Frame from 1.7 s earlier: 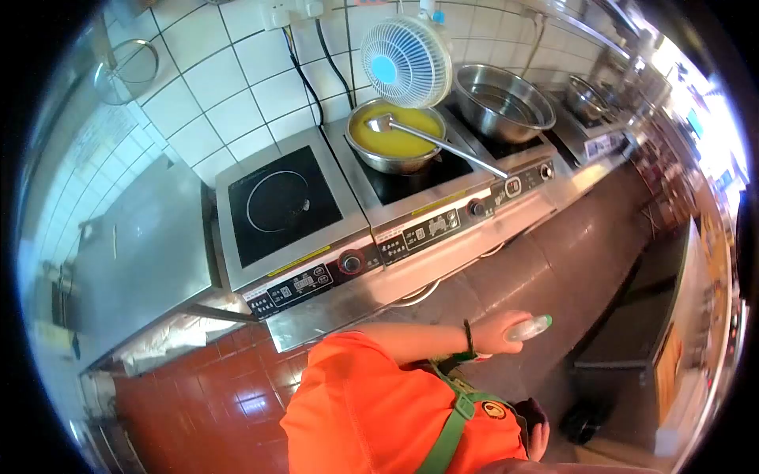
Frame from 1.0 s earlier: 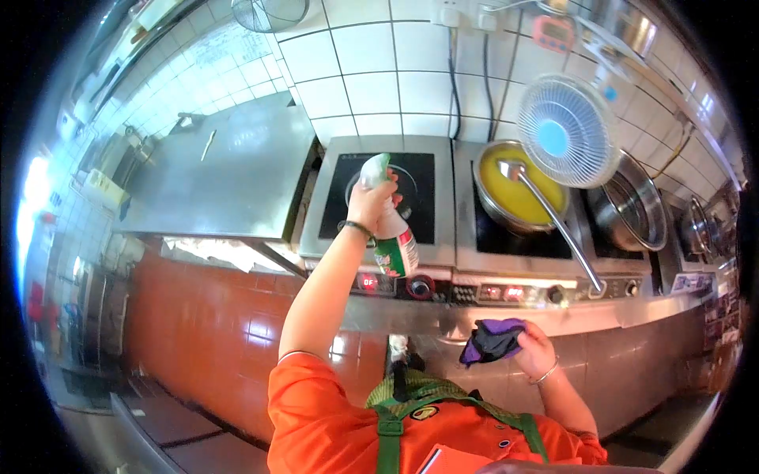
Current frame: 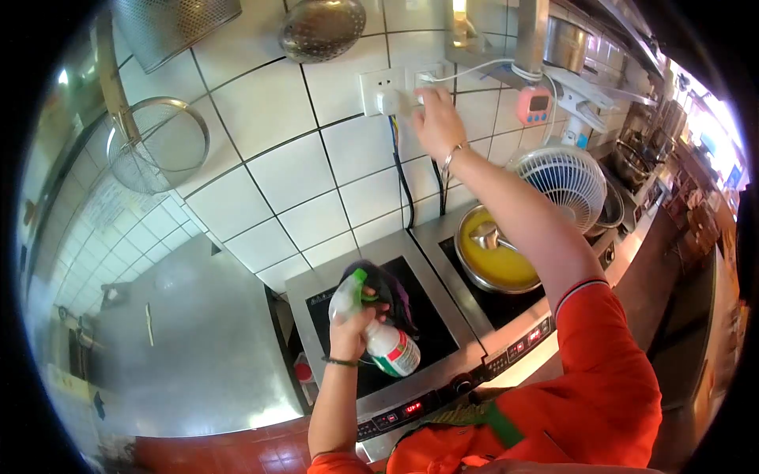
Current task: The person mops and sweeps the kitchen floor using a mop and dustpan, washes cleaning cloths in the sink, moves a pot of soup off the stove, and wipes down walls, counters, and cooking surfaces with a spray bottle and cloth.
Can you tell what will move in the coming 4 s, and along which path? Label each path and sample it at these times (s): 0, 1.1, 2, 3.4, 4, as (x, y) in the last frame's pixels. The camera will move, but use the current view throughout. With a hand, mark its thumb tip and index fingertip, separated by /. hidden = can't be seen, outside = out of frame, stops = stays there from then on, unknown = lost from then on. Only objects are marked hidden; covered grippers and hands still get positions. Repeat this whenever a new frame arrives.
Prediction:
white spray bottle with green nozzle: (379, 332) (392, 355) (367, 277) (345, 308) (440, 314)
purple and dark grey cloth: (389, 296) (386, 297) (441, 294) (439, 299) hidden
white power plug with cord: (422, 95) (466, 137) stops
left hand: (371, 314)/(362, 279) (395, 343)/(391, 314) (355, 244)/(352, 244) (337, 275)/(336, 270) (432, 278)/(440, 268)
right hand: (419, 110)/(417, 96) (396, 296)/(386, 299) (449, 279)/(435, 276) (441, 303)/(437, 292) (560, 257)/(552, 256)

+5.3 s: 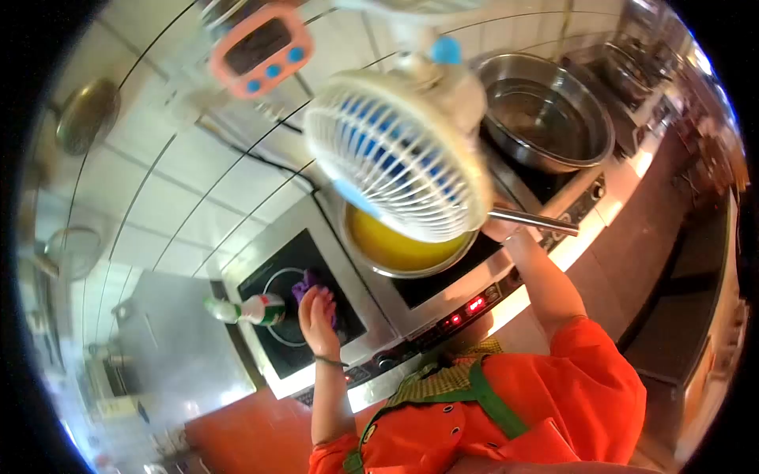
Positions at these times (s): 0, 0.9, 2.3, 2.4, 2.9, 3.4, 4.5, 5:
white spray bottle with green nozzle: (249, 310) (249, 310) (249, 310) (249, 310) (249, 310) (249, 310) (249, 310) (236, 285)
steel pot of yellow soup with ladle: (409, 228) (589, 375) hidden hidden hidden hidden hidden hidden
left hand: (309, 300)/(310, 292) (505, 345)/(517, 333) (717, 356)/(715, 360) (717, 355)/(715, 359) (717, 355)/(715, 356) (685, 333)/(682, 326) (273, 345)/(247, 355) (212, 281)/(206, 280)
right hand: (491, 198)/(475, 188) (607, 345)/(606, 326) unknown

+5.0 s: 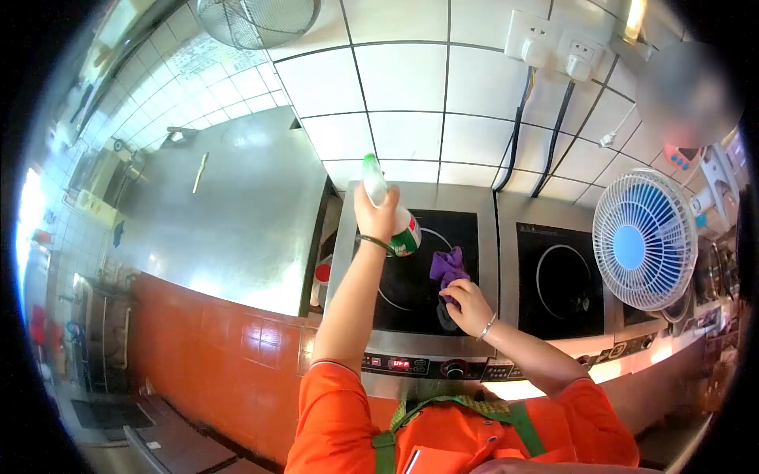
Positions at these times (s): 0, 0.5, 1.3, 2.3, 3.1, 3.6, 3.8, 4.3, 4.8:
white spray bottle with green nozzle: (390, 211) (354, 131) (361, 309) (294, 289) (316, 266) (305, 283) (298, 285) (286, 294) (276, 286)
purple and dark grey cloth: (447, 275) (444, 261) (410, 264) (409, 185) (441, 79) (416, 135) (381, 149) (389, 88) (382, 62)
left hand: (394, 189)/(380, 181) (356, 101)/(350, 99) (369, 287)/(365, 254) (284, 287)/(286, 275) (309, 267)/(312, 256) (300, 284)/(304, 272) (296, 284)/(300, 270) (286, 291)/(290, 274) (283, 287)/(287, 269)
right hand: (448, 307)/(444, 294) (433, 292)/(428, 272) (403, 240)/(399, 242) (386, 178)/(385, 174) (403, 104)/(405, 94) (387, 153)/(386, 148) (363, 159)/(364, 157) (367, 104)/(367, 102) (372, 73)/(359, 67)

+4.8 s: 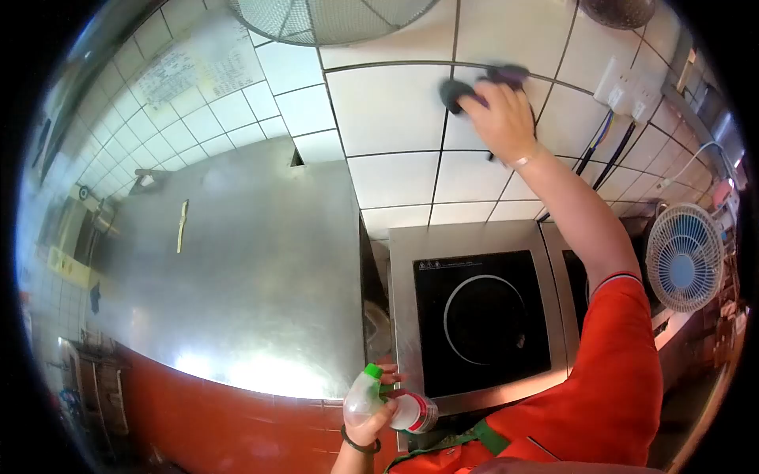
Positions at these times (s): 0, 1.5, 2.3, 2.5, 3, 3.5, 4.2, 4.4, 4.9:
white spray bottle with green nozzle: (390, 405) (434, 382) (454, 345) (450, 357) (404, 388) (378, 256) (374, 329) (375, 352) (355, 374)
purple and dark grey cloth: (484, 91) (496, 211) (500, 70) (453, 212) (401, 211) (502, 143) (376, 131) (378, 169) (367, 128)
left hand: (394, 402)/(386, 375) (431, 378)/(422, 351) (460, 343)/(454, 311) (455, 361)/(448, 328) (413, 388)/(402, 353) (377, 226)/(373, 221) (374, 313)/(358, 283) (378, 341)/(366, 311) (362, 368)/(350, 337)
right hand: (471, 103)/(454, 93) (495, 221)/(488, 213) (479, 123)/(467, 106) (448, 223)/(440, 218) (406, 225)/(393, 220) (492, 155)/(477, 144) (371, 172)/(362, 168) (386, 187)/(377, 182) (371, 161)/(354, 159)

